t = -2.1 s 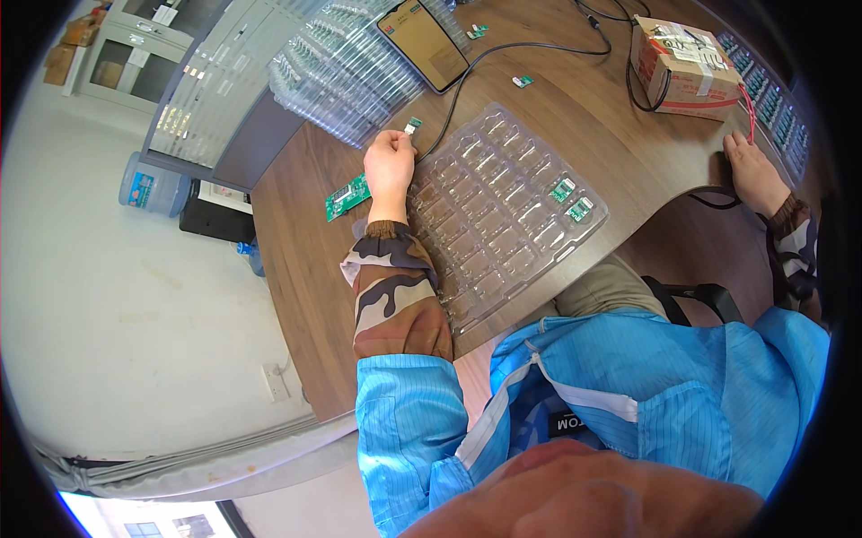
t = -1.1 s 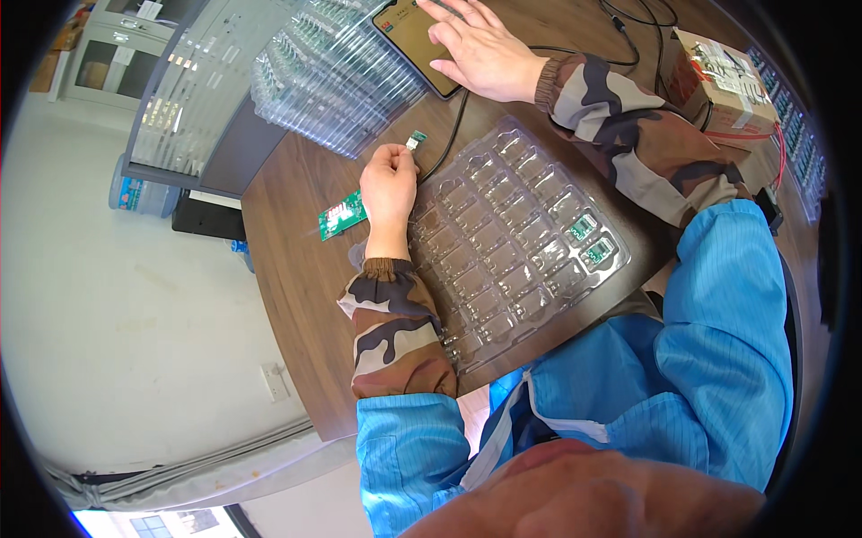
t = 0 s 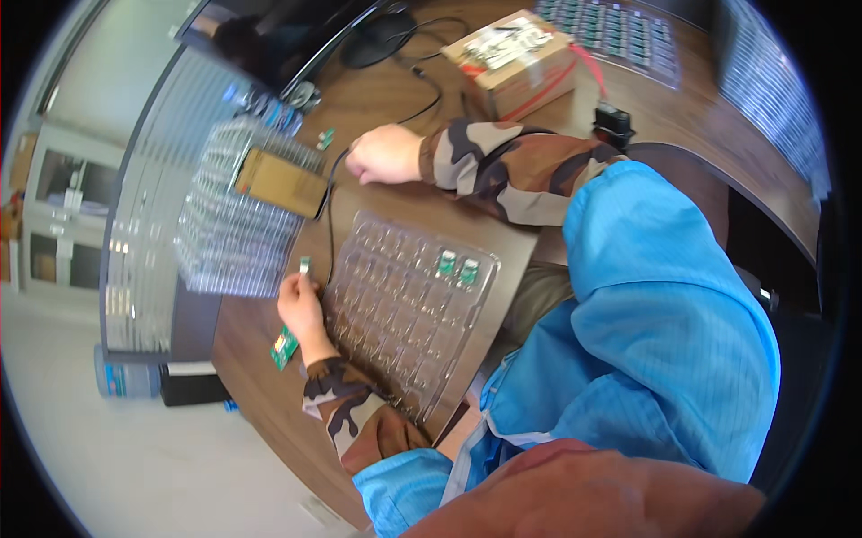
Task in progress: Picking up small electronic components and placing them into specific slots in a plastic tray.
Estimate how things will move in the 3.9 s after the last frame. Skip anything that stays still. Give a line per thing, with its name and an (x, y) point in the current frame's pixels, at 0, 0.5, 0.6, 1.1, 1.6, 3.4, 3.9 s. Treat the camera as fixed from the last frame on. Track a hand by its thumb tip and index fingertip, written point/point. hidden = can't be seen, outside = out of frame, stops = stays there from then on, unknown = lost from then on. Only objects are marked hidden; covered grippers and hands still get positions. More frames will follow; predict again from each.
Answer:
small green circuit module: (465, 97) (567, 30) (629, 7) (652, 38) (653, 46) hidden hidden
small green circuit module: (304, 262) (302, 265) (302, 264) (299, 270) (300, 269) (313, 245) (314, 246)
small green circuit module: (446, 264) (446, 264) (446, 264) (446, 264) (446, 264) (445, 259) (359, 228)
white cable connector: (304, 270) (300, 272) (300, 271) (298, 276) (299, 275) (310, 253) (312, 254)
right hand: (367, 183)/(368, 173) (587, 40)/(583, 33) (636, 20)/(634, 14) (659, 38)/(658, 35) (659, 42)/(659, 39) (465, 248)/(452, 242) (369, 226)/(360, 221)

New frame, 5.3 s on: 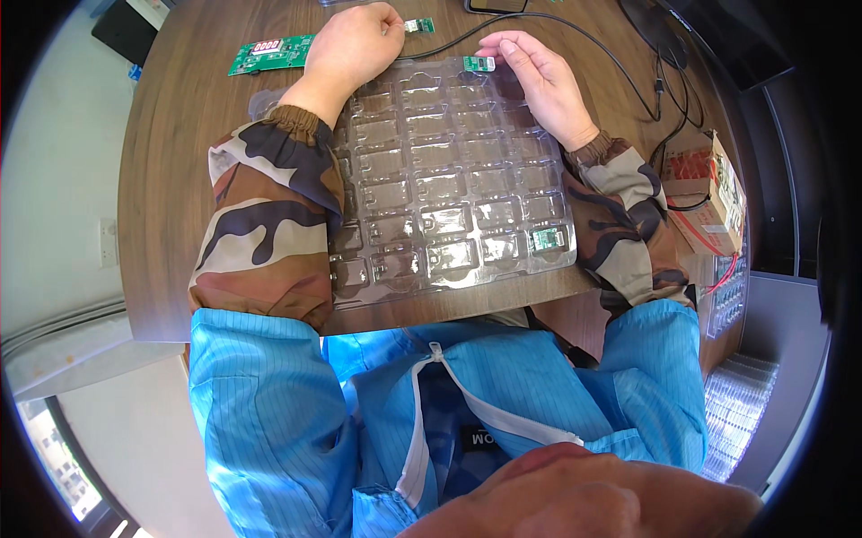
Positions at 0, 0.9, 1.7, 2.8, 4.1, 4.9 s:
small green circuit module: hidden (471, 69) (463, 91) (475, 61) stops

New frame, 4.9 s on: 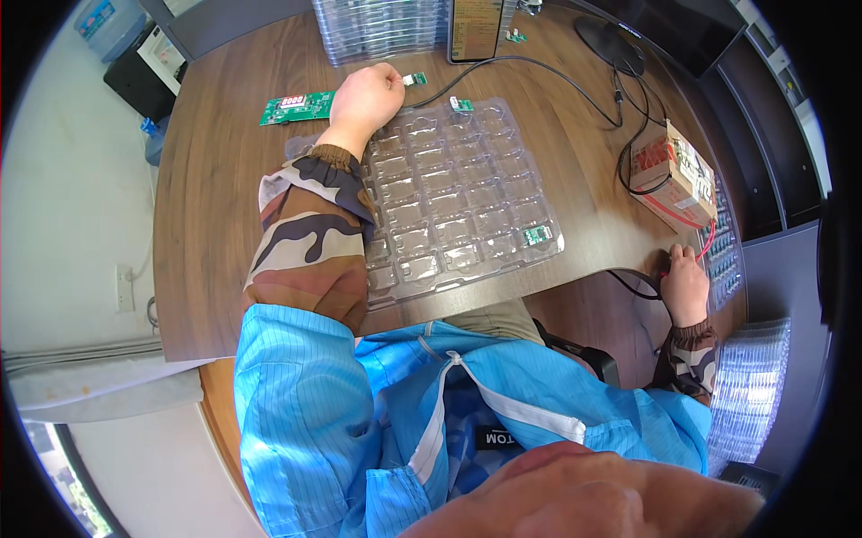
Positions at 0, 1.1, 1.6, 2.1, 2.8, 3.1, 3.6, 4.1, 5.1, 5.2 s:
small green circuit module: (418, 79) (419, 73) (412, 74) (435, 59) hidden hidden hidden hidden hidden hidden
small green circuit module: (462, 105) (462, 105) (462, 105) (462, 105) (463, 109) (464, 110) (458, 80) (424, 68) stops
right hand: (674, 273)/(676, 256) (618, 181)/(620, 178) (418, 74)/(419, 71) (438, 64)/(440, 62) (448, 111)/(447, 104) (444, 111)/(449, 102) (454, 96)/(442, 83) (429, 69)/(424, 66) (424, 73)/(422, 67) (452, 72)/(454, 55)

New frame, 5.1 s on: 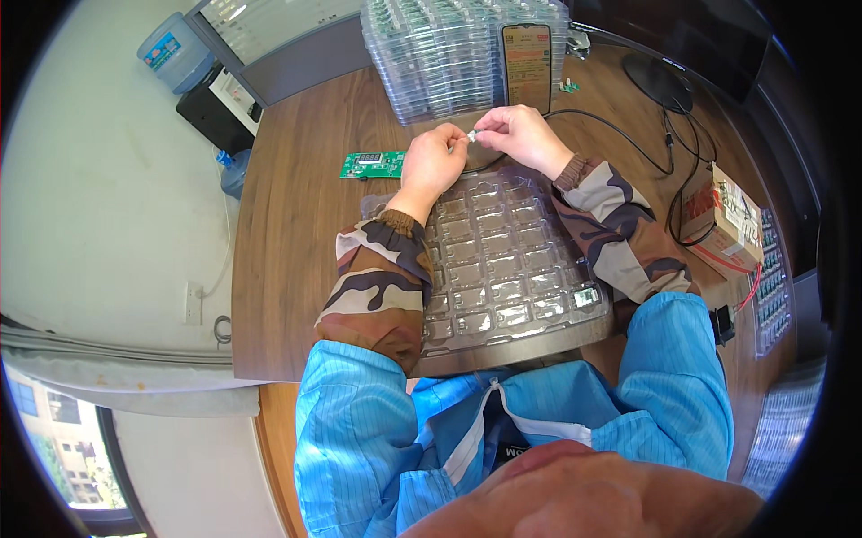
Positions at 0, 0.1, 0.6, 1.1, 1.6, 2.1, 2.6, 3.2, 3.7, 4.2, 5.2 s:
small green circuit module: hidden hidden (535, 148) (535, 148) (535, 148) (535, 148) (535, 148) (535, 148) (535, 148) (531, 148) (712, 281)
white cable connector: (471, 136) (471, 140) (466, 138) (470, 139) (470, 138) (469, 138) (471, 139) (469, 141) (467, 147) (464, 144) (445, 139)
left hand: (462, 139)/(457, 142) (462, 141)/(457, 144) (459, 142)/(456, 142) (464, 142)/(460, 144) (464, 141)/(460, 144) (461, 141)/(459, 144) (463, 142)/(461, 145) (459, 144)/(458, 147) (459, 150)/(457, 151) (458, 146)/(452, 148) (441, 139)/(438, 144)
right hand: (480, 136)/(478, 130) (503, 137)/(504, 119) (714, 310)/(720, 294) (713, 302)/(716, 297) (716, 306)/(720, 295) (718, 313)/(721, 294) (718, 312)/(718, 295) (564, 126)/(567, 108) (531, 89)/(539, 71) (529, 141)/(531, 135) (713, 288)/(715, 271)

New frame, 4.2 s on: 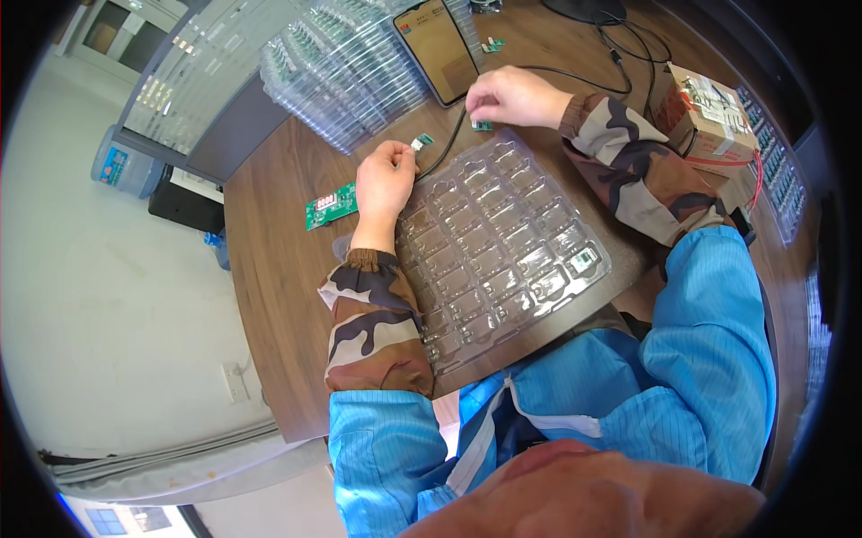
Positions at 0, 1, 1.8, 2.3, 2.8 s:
small green circuit module: (481, 124) (717, 195) (787, 206) stops
small green circuit module: (424, 140) (403, 141) (395, 145) stops
white cable connector: (416, 145) (397, 147) stops
left hand: (410, 150)/(407, 153) (393, 149)/(393, 154) stops
right hand: (478, 117)/(478, 110) (721, 201)/(717, 182) (790, 207)/(792, 205) (789, 209)/(792, 207) (810, 212)/(810, 205)

